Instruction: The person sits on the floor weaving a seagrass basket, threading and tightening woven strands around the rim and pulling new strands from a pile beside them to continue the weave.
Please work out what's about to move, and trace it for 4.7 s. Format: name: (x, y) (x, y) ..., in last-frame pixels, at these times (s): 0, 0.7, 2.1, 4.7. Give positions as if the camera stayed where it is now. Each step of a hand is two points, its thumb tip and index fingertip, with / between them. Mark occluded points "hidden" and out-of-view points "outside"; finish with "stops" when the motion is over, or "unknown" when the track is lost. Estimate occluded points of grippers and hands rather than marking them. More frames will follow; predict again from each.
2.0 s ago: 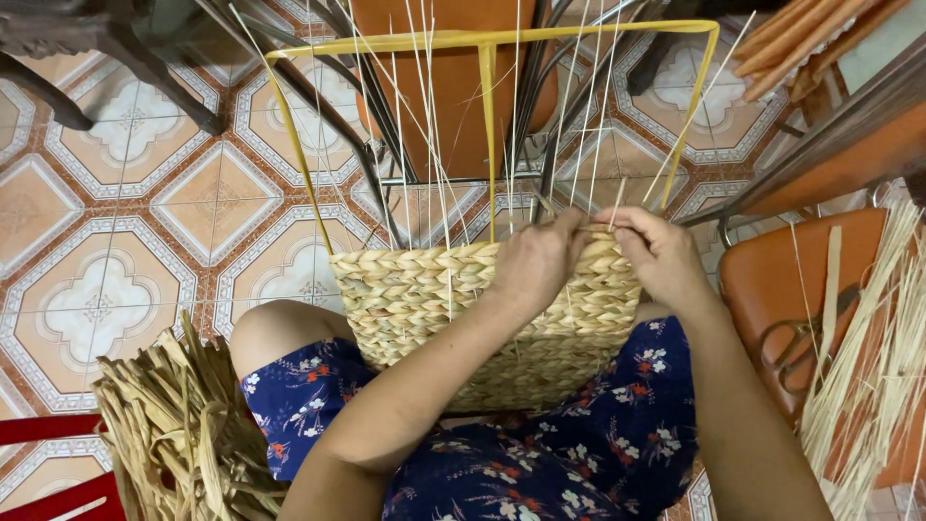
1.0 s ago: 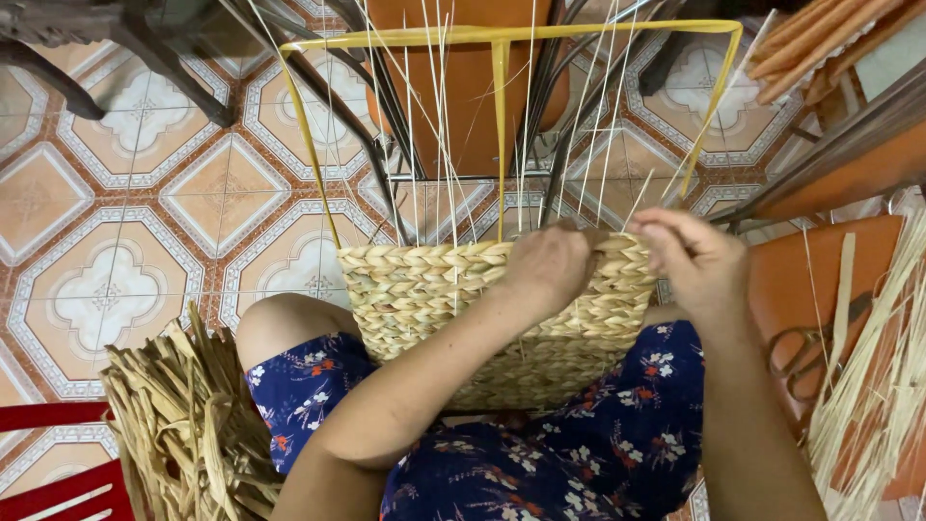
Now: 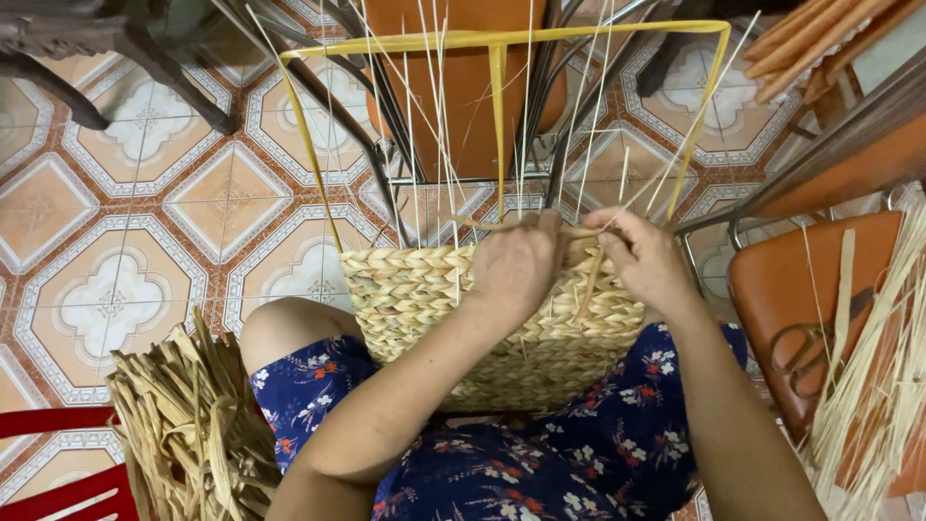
woven seagrass basket with yellow frame: (492, 279) (496, 282) (494, 281) (496, 301)
left hand: (560, 227)/(545, 233) (581, 234)/(568, 233) (553, 238)/(549, 243) (75, 365)/(93, 329)
right hand: (601, 239)/(588, 230) (585, 243)/(583, 234) (598, 227)/(598, 221) (605, 243)/(610, 232)

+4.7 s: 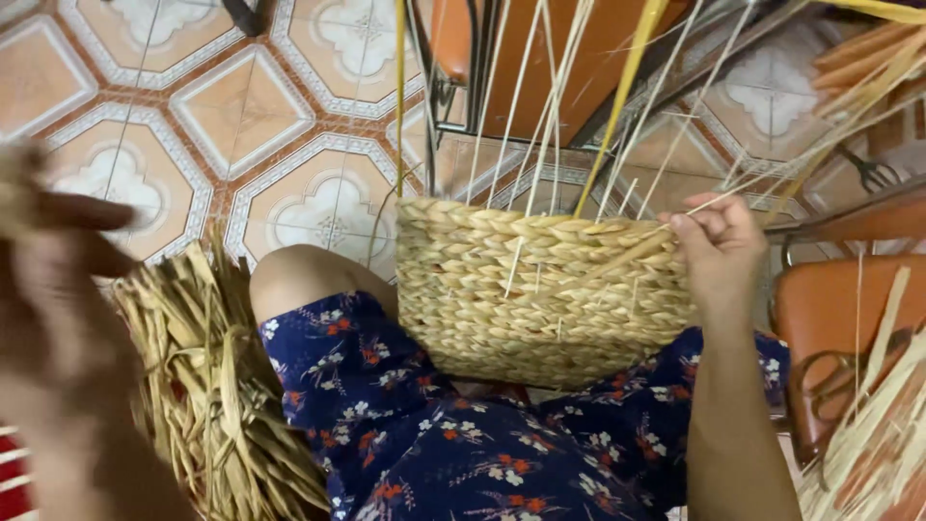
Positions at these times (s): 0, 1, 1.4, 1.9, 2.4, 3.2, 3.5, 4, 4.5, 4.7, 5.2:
woven seagrass basket with yellow frame: (547, 258) (556, 262) (557, 261) (560, 258) (560, 260) (559, 259) (563, 258) (554, 255) (566, 253) (565, 257) (564, 275)
flat dried seagrass strand: (22, 195) (498, 239) (490, 257) (490, 253) (487, 251) (482, 248) (469, 224) (521, 180) (479, 201) (486, 264) (515, 229)
left hand: (168, 233)/(177, 197) (643, 236)/(636, 245) (600, 257)/(622, 229) (661, 220)/(621, 227) (635, 225)/(635, 217) (596, 236)/(597, 215) (628, 220)/(627, 198) (611, 213)/(601, 225) (587, 226)/(577, 203) (592, 228)/(572, 218) (539, 239)/(527, 224)
right hand: (678, 216)/(689, 205) (678, 250)/(681, 251) (677, 210)/(676, 207) (656, 207)/(644, 213) (648, 217)/(637, 215) (631, 234)/(623, 210) (620, 221)/(620, 225) (640, 205)/(638, 203) (618, 226)/(605, 214) (628, 211)/(629, 208) (702, 245)/(705, 229)

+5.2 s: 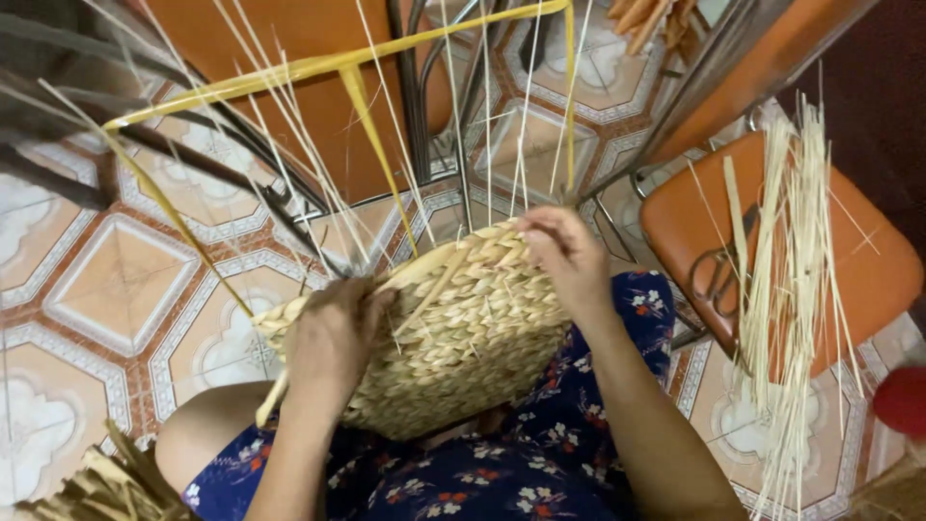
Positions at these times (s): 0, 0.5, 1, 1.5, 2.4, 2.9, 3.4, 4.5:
woven seagrass basket with yellow frame: (427, 311) (455, 300) (450, 301) (450, 301) (439, 305) (431, 302) (431, 302) (445, 303)
flat dried seagrass strand: (362, 292) (362, 314) (353, 319) stops
thin pale reed strip: (709, 210) (709, 210) (709, 210) (698, 210) (714, 215) (542, 261) (546, 237) (475, 231)
thin pale reed strip: (854, 221) (854, 221) (854, 221) (854, 221) (854, 221) hidden hidden (833, 243)
left hand: (384, 292)/(372, 283) (451, 302)/(449, 286) (474, 317)/(487, 288) (386, 434)/(468, 368) (505, 310)/(541, 293) (543, 305)/(552, 296) (521, 321)/(523, 320) (477, 290)/(481, 275)
right hand: (535, 233)/(531, 219) (821, 294)/(816, 294) (733, 263)/(745, 264) (732, 252)/(740, 255) (716, 250)/(703, 253) (594, 279)/(571, 277) (533, 278)/(524, 277) (835, 258)/(844, 262)

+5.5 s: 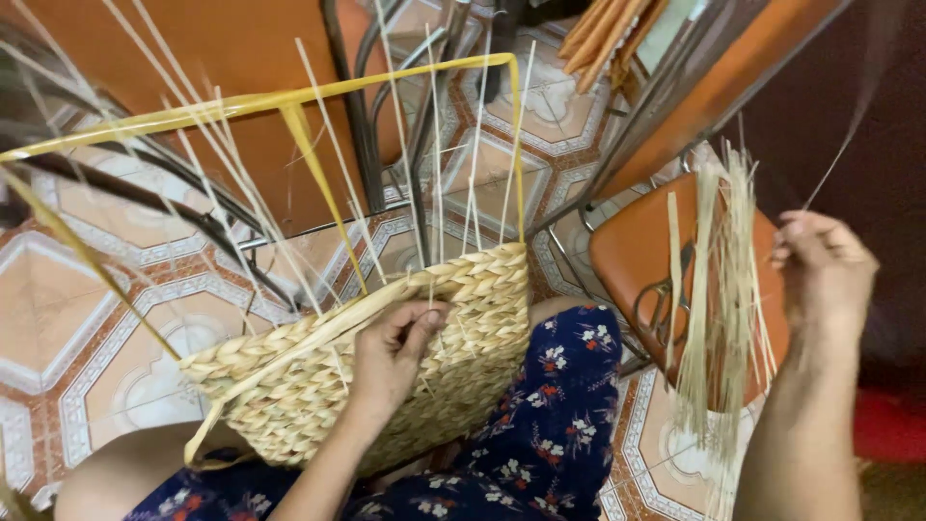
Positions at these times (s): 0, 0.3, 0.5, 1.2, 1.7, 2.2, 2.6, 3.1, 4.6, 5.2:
woven seagrass basket with yellow frame: (376, 336) (372, 343) (365, 339) (355, 342) (351, 334) (362, 330) (359, 327) (362, 325) (371, 349) (367, 353)
flat dried seagrass strand: (289, 355) (289, 355) (289, 355) (289, 355) (278, 349) (301, 338) (283, 342) (278, 349) (365, 381) (356, 389)
thin pale reed strip: (431, 268) (441, 246) (442, 245) (438, 228) hidden hidden hidden hidden hidden hidden
thin pale reed strip: (836, 159) (409, 204) (404, 214) (393, 228) (441, 212) (341, 217) (304, 217) (304, 217) hidden hidden
left hand: (433, 321)/(441, 309) (453, 307)/(456, 291) (446, 305)/(449, 290) (429, 306)/(443, 299) (396, 322)/(381, 307) (443, 314)/(434, 316) (373, 287)/(382, 261) (373, 281)/(364, 283) outside outside
right hand: (789, 225)/(790, 217) (488, 312)/(480, 304) (463, 315)/(457, 308) (440, 289)/(431, 278) (476, 213)/(467, 213) (421, 232)/(416, 233) (447, 211)/(432, 209) (406, 249)/(407, 253) (423, 250)/(427, 246) (421, 253)/(420, 241)

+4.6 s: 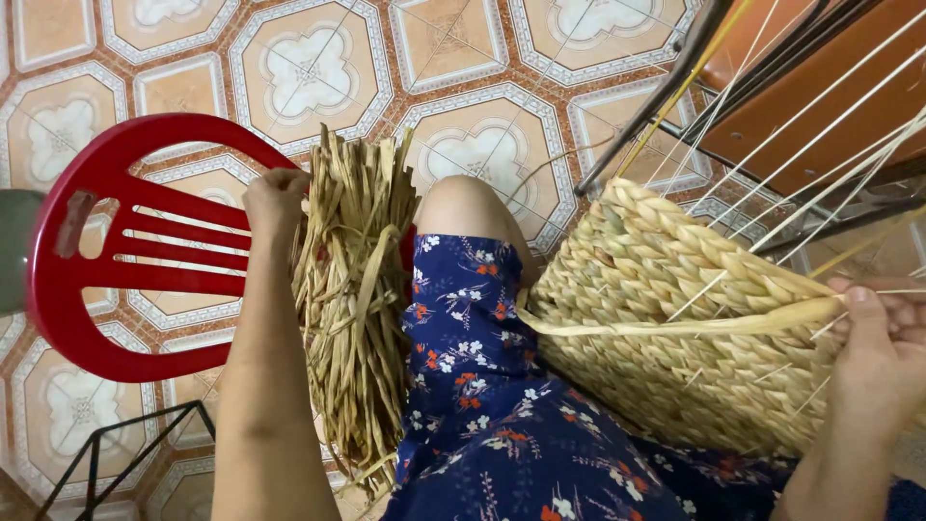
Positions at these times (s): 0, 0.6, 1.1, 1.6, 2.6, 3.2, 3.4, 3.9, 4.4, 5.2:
woven seagrass basket with yellow frame: (709, 311) (712, 313) (743, 319) (753, 312) (755, 318) (773, 319) (755, 309) (763, 314) (753, 315) (748, 310)
flat dried seagrass strand: (673, 327) (674, 329) (665, 332) (585, 258) (669, 266) (737, 277) stops
long dried seagrass strand: hidden (321, 240) (325, 194) (535, 305) (699, 339) (611, 214) (645, 123) (610, 176) (820, 262) outside
left hand: (301, 179)/(305, 180) (316, 181)/(313, 175) (291, 86)/(312, 95) (841, 296)/(829, 286) (834, 305)/(818, 288) (783, 288)/(772, 273) (865, 263)/(852, 235) (802, 245)/(822, 226) (800, 274)/(787, 258) (852, 219)/(860, 208)
right hand: (861, 287)/(872, 287) (868, 290)/(885, 280) (858, 292)/(867, 288) (851, 317)/(864, 319) (848, 312)/(847, 316) (807, 297)/(819, 274) (820, 270)/(827, 274) (845, 279)/(837, 283) (825, 276)/(818, 288) (822, 257)/(817, 251)

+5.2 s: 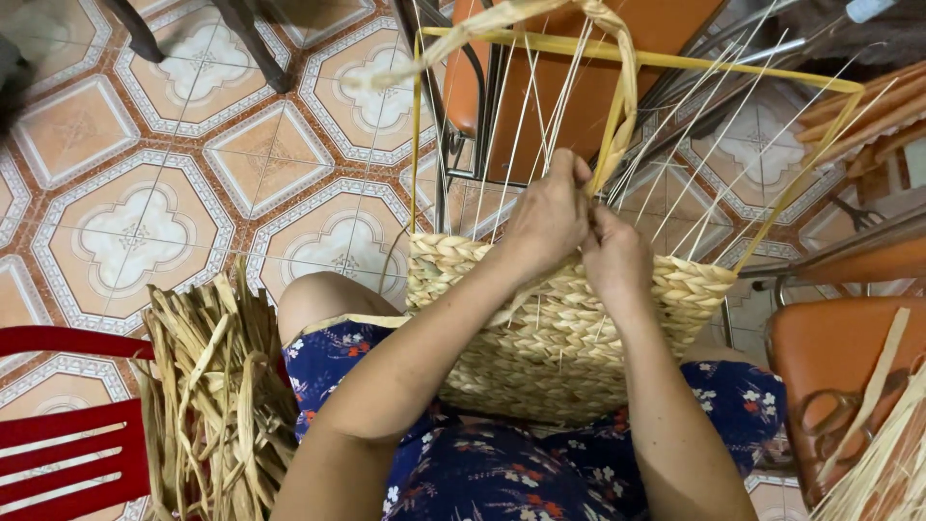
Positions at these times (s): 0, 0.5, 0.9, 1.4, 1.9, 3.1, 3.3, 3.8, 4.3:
flat dried seagrass strand: (383, 320) (383, 320) (383, 320) (383, 320) (393, 258) (414, 287) (448, 293) (446, 299) (452, 301)
long dried seagrass strand: (593, 12) (614, 127) (517, 148) (470, 243) (398, 261) (472, 174) (467, 195) (471, 192) (469, 186)
left hand: (579, 194)/(582, 185) (509, 224)/(524, 215) (433, 202)/(444, 209) (502, 306)/(479, 272) (546, 246)/(543, 231) (524, 246)/(529, 237) (540, 301)/(530, 301) (538, 290)/(524, 296) (536, 301)/(526, 296)
right hand: (582, 227)/(580, 223) (601, 230)/(590, 218) (602, 228)/(589, 219) (595, 231)/(584, 219) (561, 245)/(557, 251) (561, 230)/(556, 230) stops

